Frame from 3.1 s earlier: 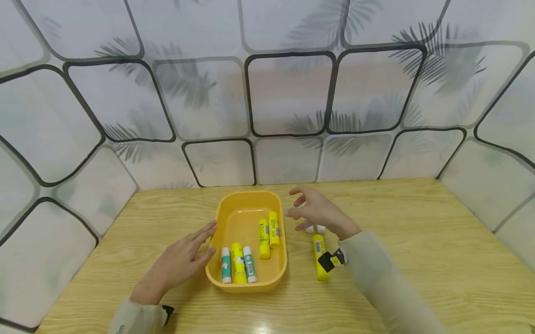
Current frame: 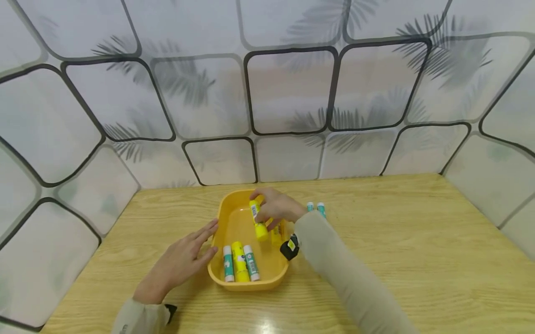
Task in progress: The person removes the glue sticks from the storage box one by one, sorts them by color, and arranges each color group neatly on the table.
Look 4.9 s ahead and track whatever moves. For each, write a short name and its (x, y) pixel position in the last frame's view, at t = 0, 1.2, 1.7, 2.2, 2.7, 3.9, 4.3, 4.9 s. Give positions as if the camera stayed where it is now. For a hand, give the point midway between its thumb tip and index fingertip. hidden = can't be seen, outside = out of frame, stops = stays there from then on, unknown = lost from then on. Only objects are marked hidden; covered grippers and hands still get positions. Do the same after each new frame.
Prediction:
yellow glue stick: (258, 219) (285, 216) (300, 224) (315, 230) (329, 236) (332, 254) stops
right hand: (252, 210) (281, 205) (296, 210) (309, 218) (325, 223) (329, 242) (329, 233) (303, 197)

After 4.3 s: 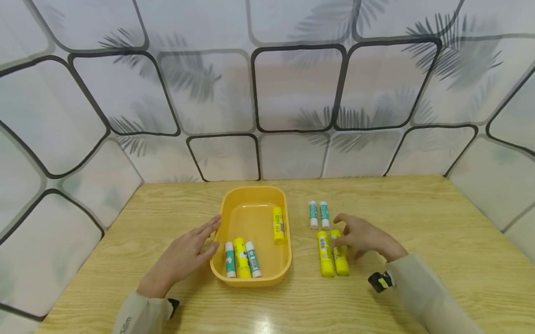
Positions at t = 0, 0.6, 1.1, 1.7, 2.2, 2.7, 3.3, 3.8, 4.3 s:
yellow glue stick with red logo: (278, 225) (278, 225) (278, 225) (278, 225) (278, 225) (271, 226) (267, 226) (254, 229) (254, 230)
right hand: (331, 232) (306, 195) (279, 186) (264, 193) (254, 197) (254, 195) (254, 202) (252, 217) (249, 223)

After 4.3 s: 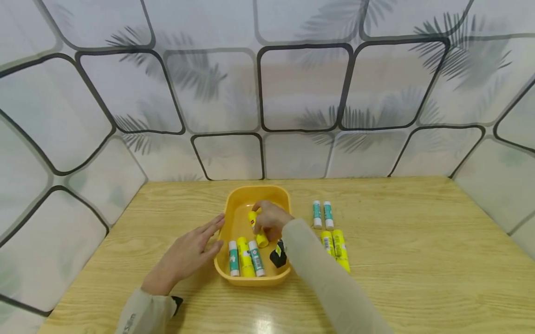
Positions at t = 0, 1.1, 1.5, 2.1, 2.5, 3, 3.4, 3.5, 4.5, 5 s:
yellow glue stick with red logo: (257, 229) (283, 207) (296, 211) (324, 218) (338, 224) (349, 231) (354, 239) (354, 241) (358, 252) (358, 252)
right hand: (253, 222) (277, 198) (290, 199) (320, 209) (334, 216) (344, 221) (350, 229) (350, 230) (351, 226) (315, 197)

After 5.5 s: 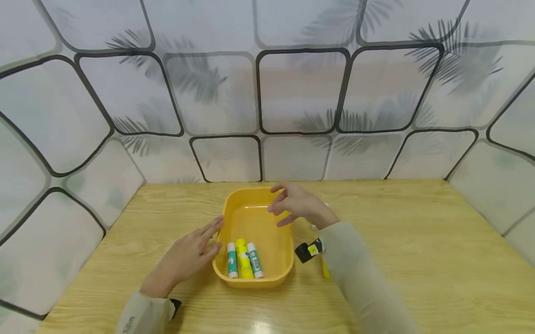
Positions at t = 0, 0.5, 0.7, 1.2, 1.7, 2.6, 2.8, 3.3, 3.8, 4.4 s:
yellow glue stick: (244, 259) (244, 259) (244, 259) (244, 259) (242, 261) (240, 251) (241, 244) (251, 229) (268, 219) (288, 215)
right hand: (269, 200) (249, 214) (245, 220) (238, 231) (237, 236) (239, 231) (241, 225) (250, 209) (267, 200) (285, 196)

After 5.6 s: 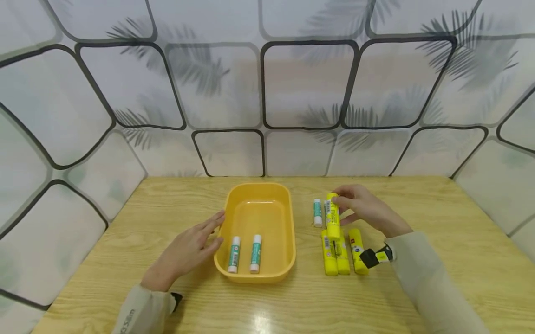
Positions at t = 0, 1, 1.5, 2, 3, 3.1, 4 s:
yellow glue stick: (333, 216) (361, 232) (369, 239) (372, 248) stops
right hand: (330, 197) (357, 212) (365, 222) (365, 228) (342, 191) (335, 188) (301, 180)

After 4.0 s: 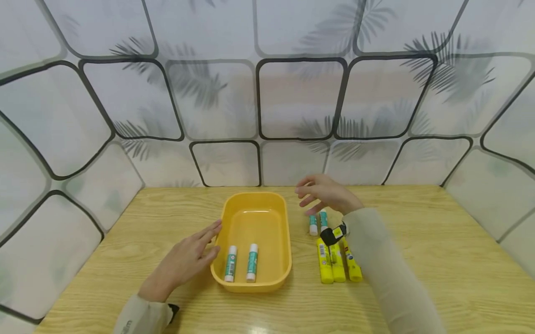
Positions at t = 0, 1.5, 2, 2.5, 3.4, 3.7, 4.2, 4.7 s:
teal and white glue stick: (230, 263) (230, 263) (230, 263) (228, 264) (225, 260) (227, 253) (245, 227) (262, 213)
right hand: (296, 189) (235, 224) (234, 237) (228, 244) (224, 243) (227, 238) (241, 212) (259, 199)

